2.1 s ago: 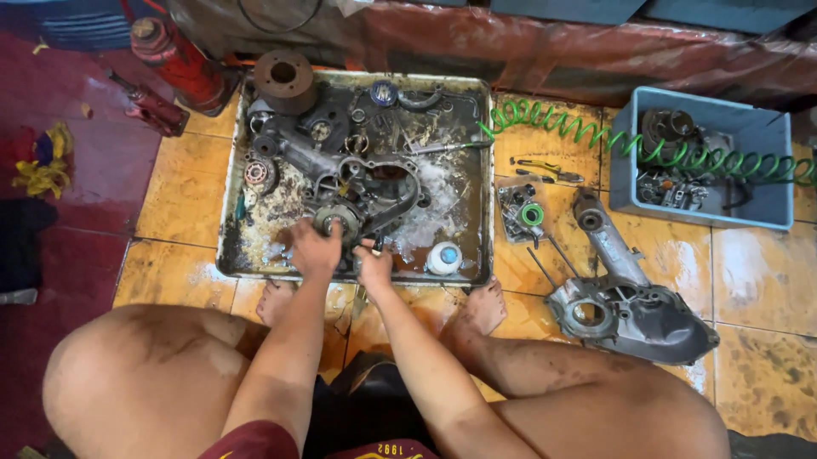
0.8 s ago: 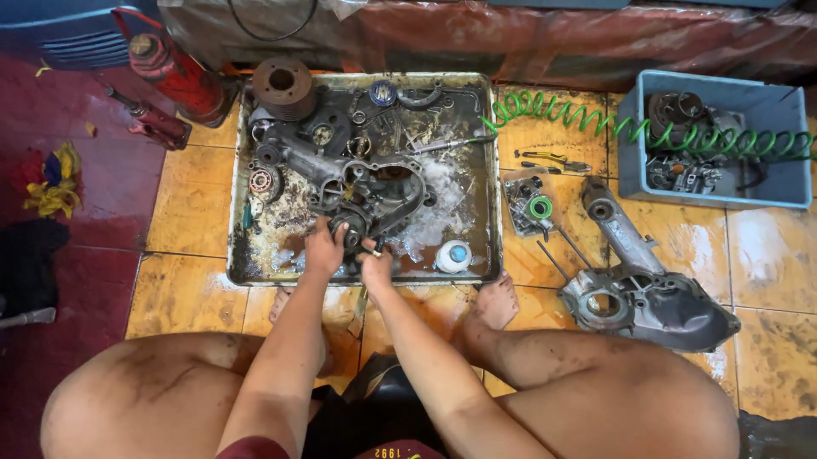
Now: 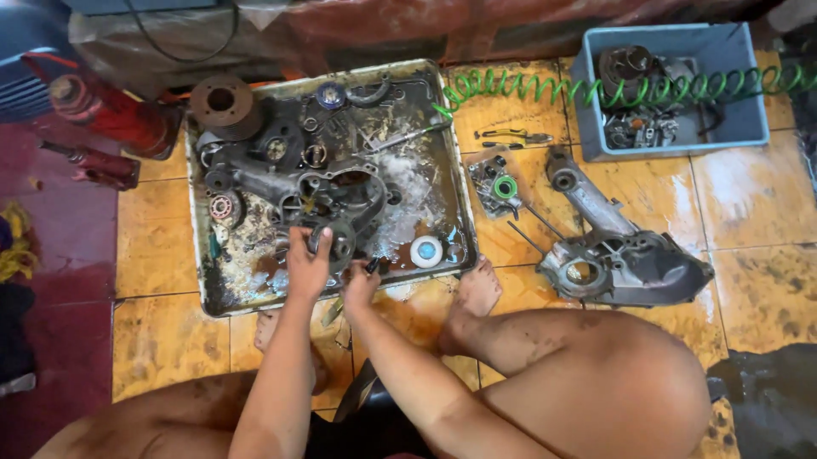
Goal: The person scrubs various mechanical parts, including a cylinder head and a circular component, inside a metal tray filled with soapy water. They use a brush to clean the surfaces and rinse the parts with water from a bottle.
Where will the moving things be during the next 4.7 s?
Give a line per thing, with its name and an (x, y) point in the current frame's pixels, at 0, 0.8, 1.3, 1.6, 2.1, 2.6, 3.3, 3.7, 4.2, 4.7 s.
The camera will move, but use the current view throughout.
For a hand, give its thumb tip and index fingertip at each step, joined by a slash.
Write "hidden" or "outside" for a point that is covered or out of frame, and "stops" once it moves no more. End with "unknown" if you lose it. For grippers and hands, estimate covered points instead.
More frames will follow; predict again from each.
round metal clutch assembly: (332, 242) (279, 217) (290, 181) (258, 204) (327, 218) (307, 212) (331, 231) (341, 232) (331, 230) (334, 232)
paintbrush with black-tipped handle: (354, 288) (354, 191) (313, 93) (284, 160) (293, 184) (290, 237) (337, 205) (330, 213) (354, 217) (315, 228)
left hand: (327, 233)/(315, 237) (238, 222)/(258, 207) (244, 174)/(274, 148) (196, 201)/(238, 169) (274, 213)/(312, 191) (256, 210)/(282, 182) (287, 220)/(310, 187) (297, 221)/(316, 193) (288, 224)/(306, 194) (293, 225)/(308, 196)
right hand: (353, 263)/(355, 261) (368, 179)/(355, 182) (322, 71)/(311, 81) (290, 164)/(280, 156) (299, 187)/(290, 181) (291, 234)/(285, 240) (340, 184)/(350, 203) (330, 197)/(340, 219) (364, 193)/(364, 217) (314, 216)/(319, 243)

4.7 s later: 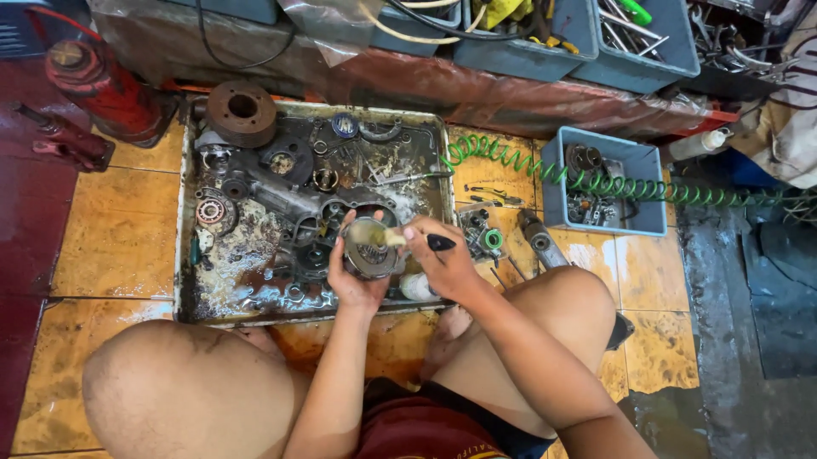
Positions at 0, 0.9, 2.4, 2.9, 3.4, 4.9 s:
round metal clutch assembly: (370, 247) (367, 246) (371, 250) (368, 251) (372, 251) (401, 250)
paintbrush with black-tipped handle: (403, 237) (418, 255) (414, 250) (409, 251) (399, 228) hidden
left hand: (337, 237)/(348, 213) (329, 239)/(344, 216) (326, 239)/(348, 217) (333, 239)/(350, 219) (330, 239)/(349, 222) (376, 226)/(377, 228)
right hand: (408, 227)/(401, 250) (412, 239)/(424, 264) (405, 235)/(418, 252) (401, 235)/(415, 268) (402, 219)/(397, 244) (412, 213)/(404, 222)

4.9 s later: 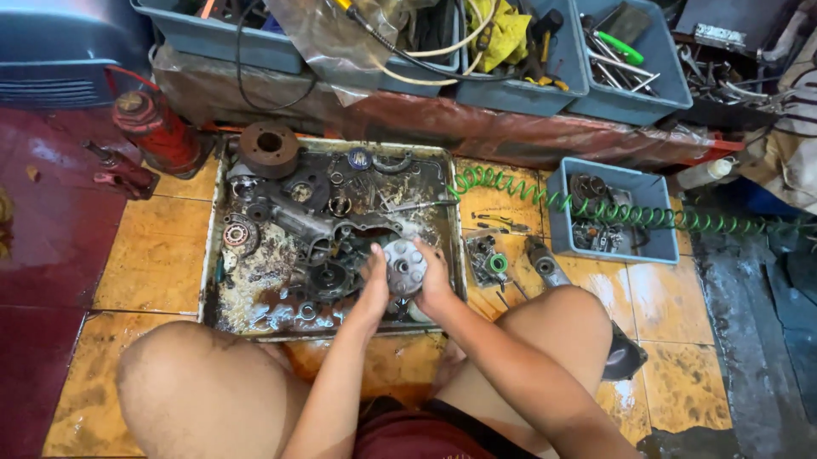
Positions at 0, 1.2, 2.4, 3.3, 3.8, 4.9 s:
round metal clutch assembly: (402, 266) (375, 275) stops
paintbrush with black-tipped handle: hidden (448, 214) (392, 277) (397, 264) (394, 257) (419, 262)
left hand: (378, 242)/(381, 249) (340, 258)/(375, 238) (326, 262)/(354, 240) (333, 264)/(358, 242) (338, 266)/(361, 247) (329, 268)/(356, 247)
right hand: (411, 233)/(405, 242) (402, 243)/(416, 250) (391, 275)/(390, 287) (402, 255)/(403, 277) (403, 255)/(396, 266) (424, 254)/(428, 267)

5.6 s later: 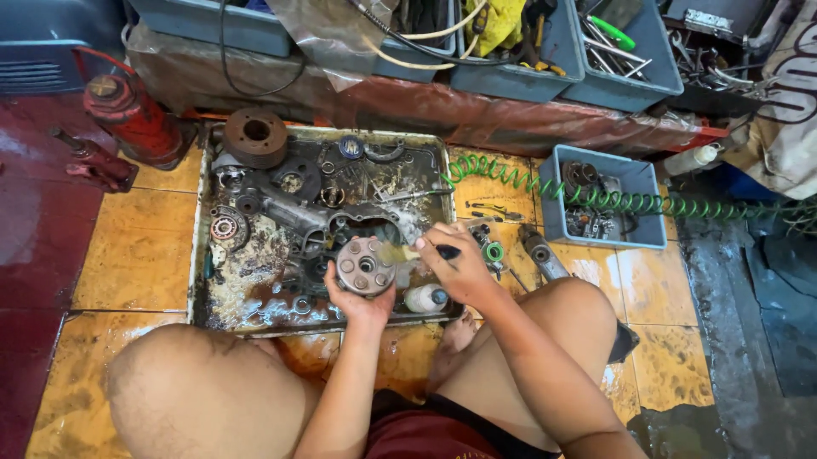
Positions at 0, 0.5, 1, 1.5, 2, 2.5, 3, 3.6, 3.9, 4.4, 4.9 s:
paintbrush with black-tipped handle: (417, 252) (419, 262) (408, 264) (411, 262) (408, 243) (413, 252) (396, 258) (403, 270) (415, 260) (407, 265) (404, 265)
right hand: (418, 242)/(423, 262) (416, 250)/(426, 270) (410, 256)/(419, 271) (408, 254)/(424, 272) (410, 244)/(408, 253) (413, 254)/(415, 261) (401, 259)/(393, 267) (402, 256)/(408, 279) (414, 248)/(415, 261) (404, 253)/(416, 275) (396, 253)/(409, 274)

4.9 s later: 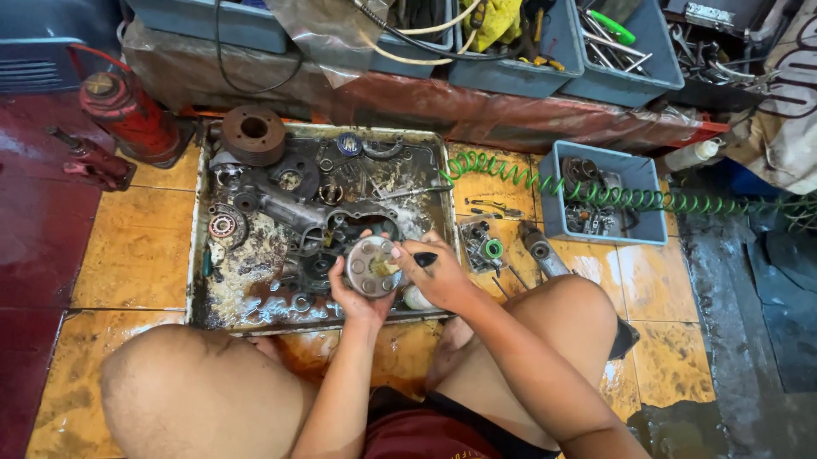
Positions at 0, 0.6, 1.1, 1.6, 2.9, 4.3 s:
left hand: (336, 257)/(363, 232) (336, 258)/(363, 233) (337, 257)/(366, 231) (337, 258)/(364, 232) (322, 260)/(347, 238) (335, 259)/(362, 234)
right hand: (396, 250)/(409, 272) (396, 258)/(406, 275) (398, 257)/(409, 276) (400, 258)/(410, 271) (394, 259)/(396, 272) (408, 244)/(418, 256)

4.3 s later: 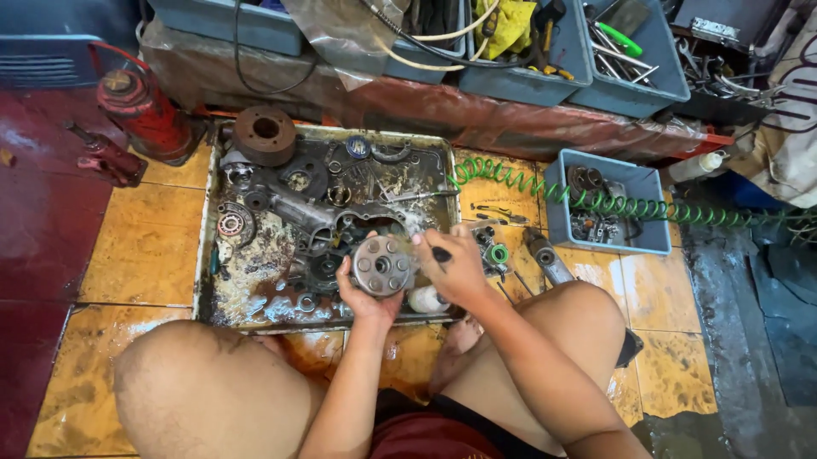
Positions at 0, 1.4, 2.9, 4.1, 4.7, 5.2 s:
paintbrush with black-tipped handle: (419, 247) (424, 251) (408, 263) (424, 256) (421, 264) (414, 270)
left hand: (344, 257)/(370, 233) (346, 259)/(370, 238) (358, 253)/(388, 241) (330, 260)/(356, 238) (330, 264)/(353, 245) (333, 264)/(355, 252)
right hand: (417, 244)/(427, 256) (435, 239)/(425, 261) (404, 257)/(413, 277) (419, 236)/(421, 260) (410, 247)/(422, 273) (419, 242)/(415, 266)

